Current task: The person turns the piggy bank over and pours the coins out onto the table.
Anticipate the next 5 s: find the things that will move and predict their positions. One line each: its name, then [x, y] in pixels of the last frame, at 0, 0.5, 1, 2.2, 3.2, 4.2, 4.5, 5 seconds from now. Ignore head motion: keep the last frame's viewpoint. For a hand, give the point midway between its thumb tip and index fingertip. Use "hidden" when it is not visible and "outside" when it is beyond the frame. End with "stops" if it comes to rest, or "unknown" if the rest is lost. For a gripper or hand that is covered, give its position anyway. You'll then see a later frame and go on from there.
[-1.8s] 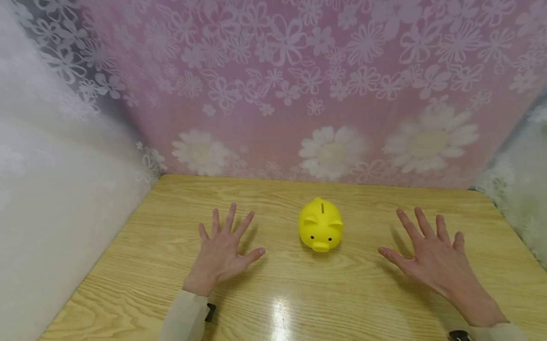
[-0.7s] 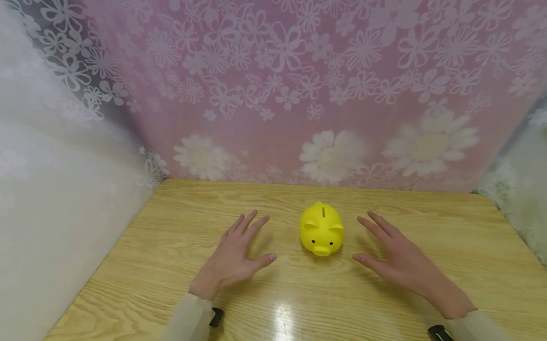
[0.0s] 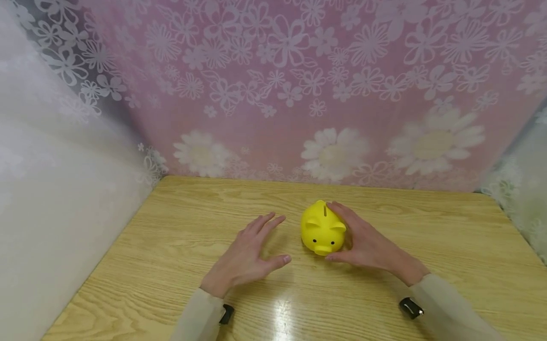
black round plug: hidden hidden hidden [323, 253] [318, 230] [322, 231] stops
left hand: [293, 235] [313, 228] [316, 222] [323, 226] [315, 205] [323, 204] stops
right hand: [332, 231] [331, 220] [337, 218] [336, 226] [336, 232] [329, 234] stops

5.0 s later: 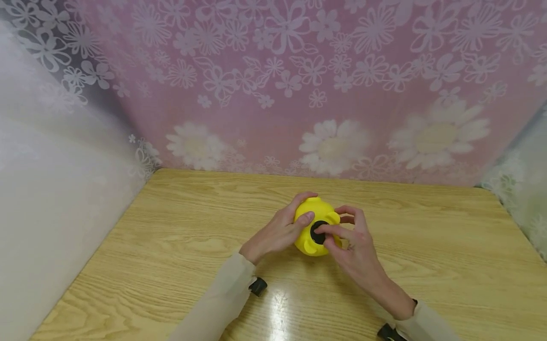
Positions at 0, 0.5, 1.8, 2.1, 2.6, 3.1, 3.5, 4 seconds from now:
black round plug: [320, 232] [318, 229] [325, 227] [325, 229] [325, 229] [326, 229] [341, 227] [377, 238]
right hand: [327, 234] [329, 230] [334, 233] [334, 233] [335, 234] [334, 234] [347, 231] [380, 241]

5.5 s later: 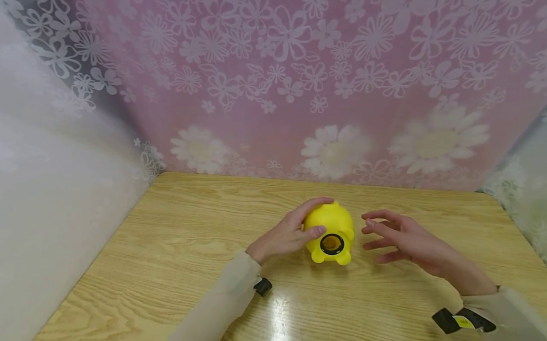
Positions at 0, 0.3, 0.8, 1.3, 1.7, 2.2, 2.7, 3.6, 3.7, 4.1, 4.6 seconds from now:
yellow piggy bank: [330, 232] [330, 233] [328, 229] [328, 222] [330, 223] [330, 225] [331, 218] [329, 217] [329, 218] [327, 220] [324, 229]
left hand: [336, 214] [336, 215] [327, 198] [329, 203] [332, 208] [329, 214] [326, 230] [325, 226] [326, 219] [326, 200] [323, 199]
right hand: [371, 219] [357, 219] [348, 219] [348, 223] [352, 217] [349, 219] [349, 229] [346, 227] [348, 222] [344, 203] [341, 201]

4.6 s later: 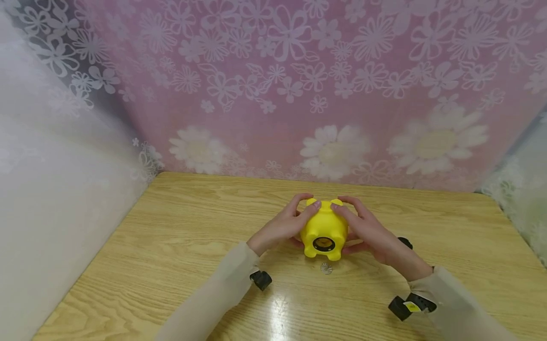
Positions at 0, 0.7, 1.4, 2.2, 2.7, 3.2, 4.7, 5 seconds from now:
yellow piggy bank: [324, 229] [329, 192] [327, 194] [326, 218] [327, 232] [326, 220] [325, 204] [324, 210]
left hand: [323, 199] [323, 218] [322, 218] [325, 197] [326, 203] [326, 199] [320, 207] [321, 196]
right hand: [341, 201] [344, 221] [346, 221] [342, 200] [342, 204] [341, 200] [342, 209] [340, 199]

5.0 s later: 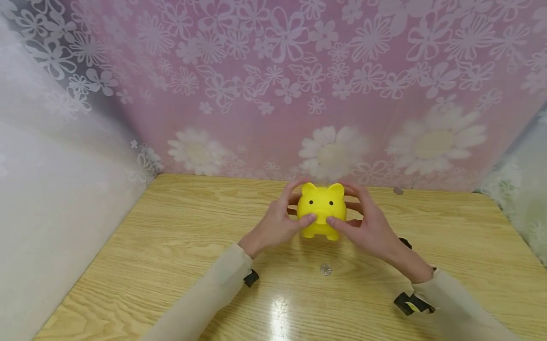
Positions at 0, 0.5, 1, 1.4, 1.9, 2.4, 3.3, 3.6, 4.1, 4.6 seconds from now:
yellow piggy bank: [322, 211] [323, 222] [324, 210] [327, 201] [324, 212] [322, 233] [325, 203] [321, 213] [321, 207] [326, 196]
left hand: [320, 197] [321, 197] [323, 196] [324, 207] [322, 197] [322, 204] [323, 219] [321, 216] stops
right hand: [339, 201] [340, 198] [341, 197] [343, 208] [340, 200] [338, 207] [345, 220] [338, 217] [342, 217] [345, 213]

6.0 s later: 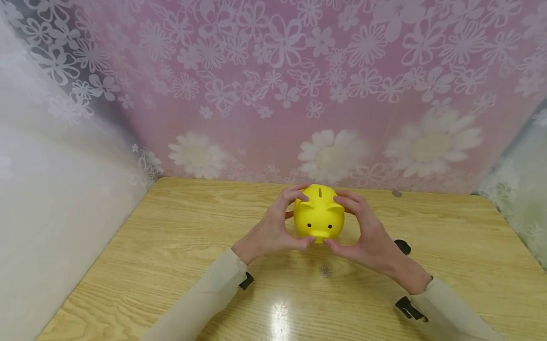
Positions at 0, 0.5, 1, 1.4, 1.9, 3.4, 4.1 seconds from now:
yellow piggy bank: [319, 213] [327, 213] [330, 208] [327, 211] [328, 208] [327, 214] [325, 216]
left hand: [316, 220] [321, 222] [322, 229] [320, 225] stops
right hand: [336, 220] [339, 225] [338, 236] [340, 228] stops

